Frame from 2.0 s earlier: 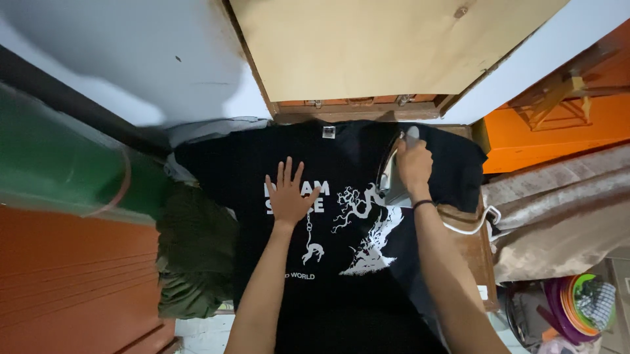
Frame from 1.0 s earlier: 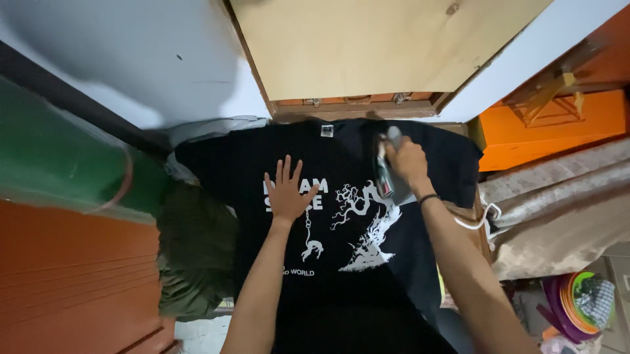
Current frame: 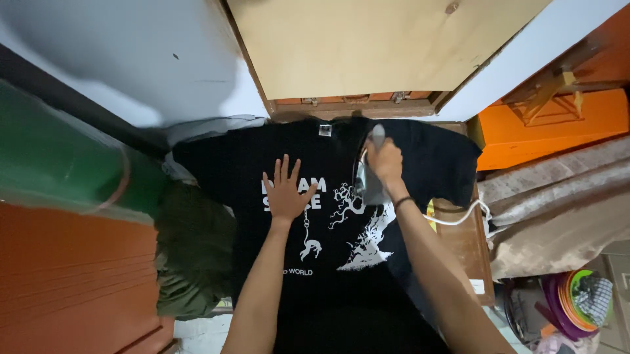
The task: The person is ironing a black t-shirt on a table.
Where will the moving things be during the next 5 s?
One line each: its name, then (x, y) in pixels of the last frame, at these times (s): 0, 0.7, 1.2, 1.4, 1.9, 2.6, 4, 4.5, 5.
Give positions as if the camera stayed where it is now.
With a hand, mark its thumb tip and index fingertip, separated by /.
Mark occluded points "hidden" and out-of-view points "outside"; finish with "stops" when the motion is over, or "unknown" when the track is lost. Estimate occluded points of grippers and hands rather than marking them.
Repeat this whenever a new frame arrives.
grey and white clothes iron: (373, 168) (380, 178) (371, 182) (370, 185) (372, 188) (381, 169) (381, 184) (384, 169) (400, 173)
left hand: (315, 186)/(298, 162) (316, 186)/(299, 160) (313, 184)/(298, 160) (313, 192)/(298, 162) (314, 192)/(295, 164) (314, 193)/(294, 166) (339, 208)/(327, 183) (336, 206)/(326, 180) (334, 206)/(323, 179)
right hand: (364, 142)/(380, 147) (372, 170)/(376, 159) (368, 176)/(370, 172) (368, 183)/(368, 175) (370, 183)/(372, 175) (375, 144)/(390, 152) (373, 172)/(383, 166) (374, 144)/(390, 147) (396, 150)/(409, 152)

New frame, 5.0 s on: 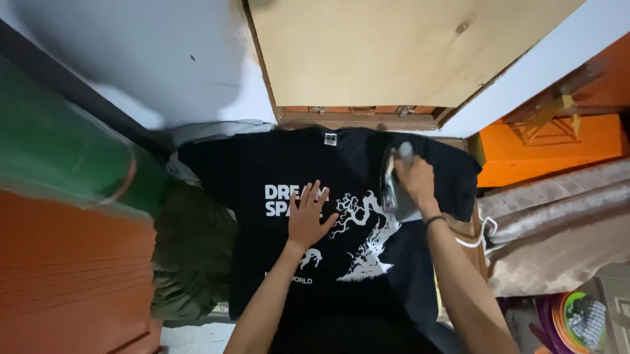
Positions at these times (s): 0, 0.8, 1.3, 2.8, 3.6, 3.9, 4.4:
grey and white clothes iron: (402, 184) (343, 192) (327, 192) (308, 193) (406, 175) (414, 191) (373, 192)
left hand: (334, 213)/(325, 187) (298, 207)/(289, 195) (291, 204)/(285, 206) (283, 195)/(280, 201) (306, 196)/(296, 174) (306, 198)/(296, 177) (320, 207)/(304, 184)
right hand: (398, 161)/(410, 164) (337, 189)/(344, 182) (316, 191)/(326, 181) (295, 174)/(307, 174) (404, 146)/(417, 157) (414, 162)/(429, 172) (366, 184)/(370, 174)

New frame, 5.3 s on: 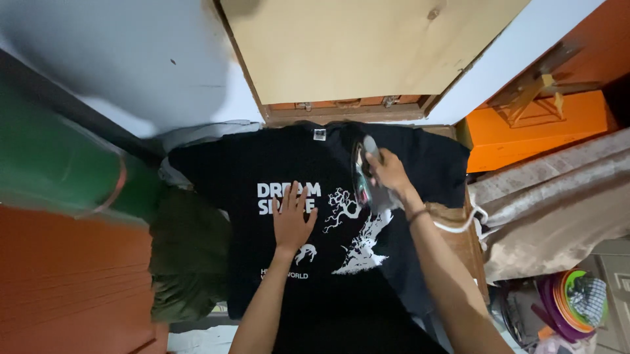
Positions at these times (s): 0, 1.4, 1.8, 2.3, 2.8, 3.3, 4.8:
grey and white clothes iron: (373, 177) (392, 186) (383, 177) (378, 165) (363, 167) (388, 172) (300, 182)
left hand: (313, 208)/(304, 187) (313, 208)/(303, 186) (312, 207)/(302, 186) (313, 207)/(304, 185) (312, 207)/(303, 186) (312, 209)/(301, 186) (264, 181)/(254, 166)
right hand: (366, 156)/(371, 164) (391, 159)/(403, 161) (382, 150)/(395, 156) (376, 137)/(389, 144) (357, 140)/(369, 147) (381, 147)/(393, 151) (281, 162)/(297, 164)

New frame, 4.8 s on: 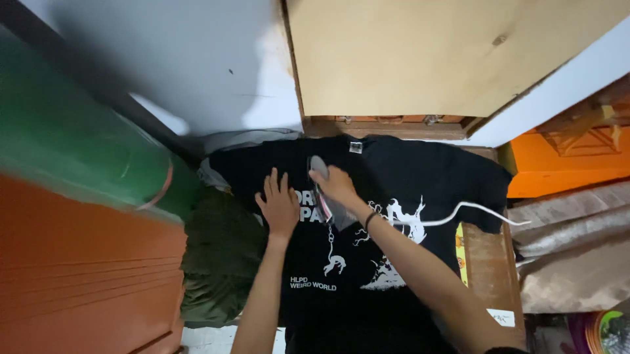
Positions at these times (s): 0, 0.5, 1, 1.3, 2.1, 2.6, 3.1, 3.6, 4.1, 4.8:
grey and white clothes iron: (328, 194) (302, 192) (322, 189) (318, 232) (428, 211) (411, 185) (408, 208) (401, 192) (397, 186) (423, 198)
left hand: (292, 190)/(284, 174) (276, 178)/(269, 162) (277, 178)/(271, 163) (277, 178)/(271, 165) (318, 204)/(306, 184) (316, 204)/(306, 185) (316, 204)/(305, 184) (364, 202)/(354, 182) (368, 199)/(366, 179) (368, 197)/(366, 179)
right hand: (310, 173)/(325, 176) (287, 170)/(300, 174) (309, 163)/(325, 167) (296, 217)/(309, 213) (429, 182)/(442, 193) (405, 160)/(417, 169) (399, 188)/(407, 194) (399, 165)/(410, 170) (395, 158)/(408, 163) (423, 169)/(436, 174)

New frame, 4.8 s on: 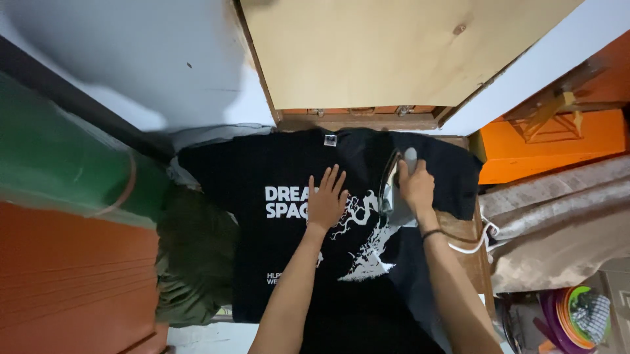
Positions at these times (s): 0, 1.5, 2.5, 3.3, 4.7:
grey and white clothes iron: (401, 189) (402, 185) (374, 173) (403, 200) (401, 186)
right hand: (400, 160)/(413, 165) (397, 155)/(410, 166) (368, 143)/(377, 152) (398, 171)/(413, 179) (398, 154)/(411, 165)

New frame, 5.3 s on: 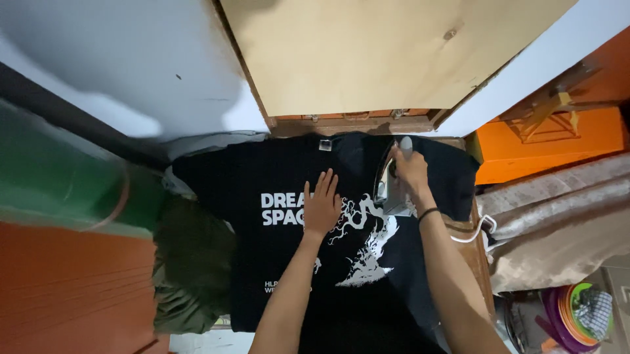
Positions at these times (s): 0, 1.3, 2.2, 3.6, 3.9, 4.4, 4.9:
grey and white clothes iron: (397, 178) (395, 195) (382, 200) (378, 184) (411, 184) (380, 205) (384, 182)
left hand: (338, 196)/(334, 176) (337, 195)/(334, 176) (337, 198)/(327, 175) (317, 201)/(305, 181) stops
right hand: (394, 148)/(398, 161) (391, 163)/(403, 174) (371, 174)/(379, 187) (365, 157)/(377, 167) (405, 157)/(418, 167) (367, 194)/(378, 194) (369, 152)/(383, 164)

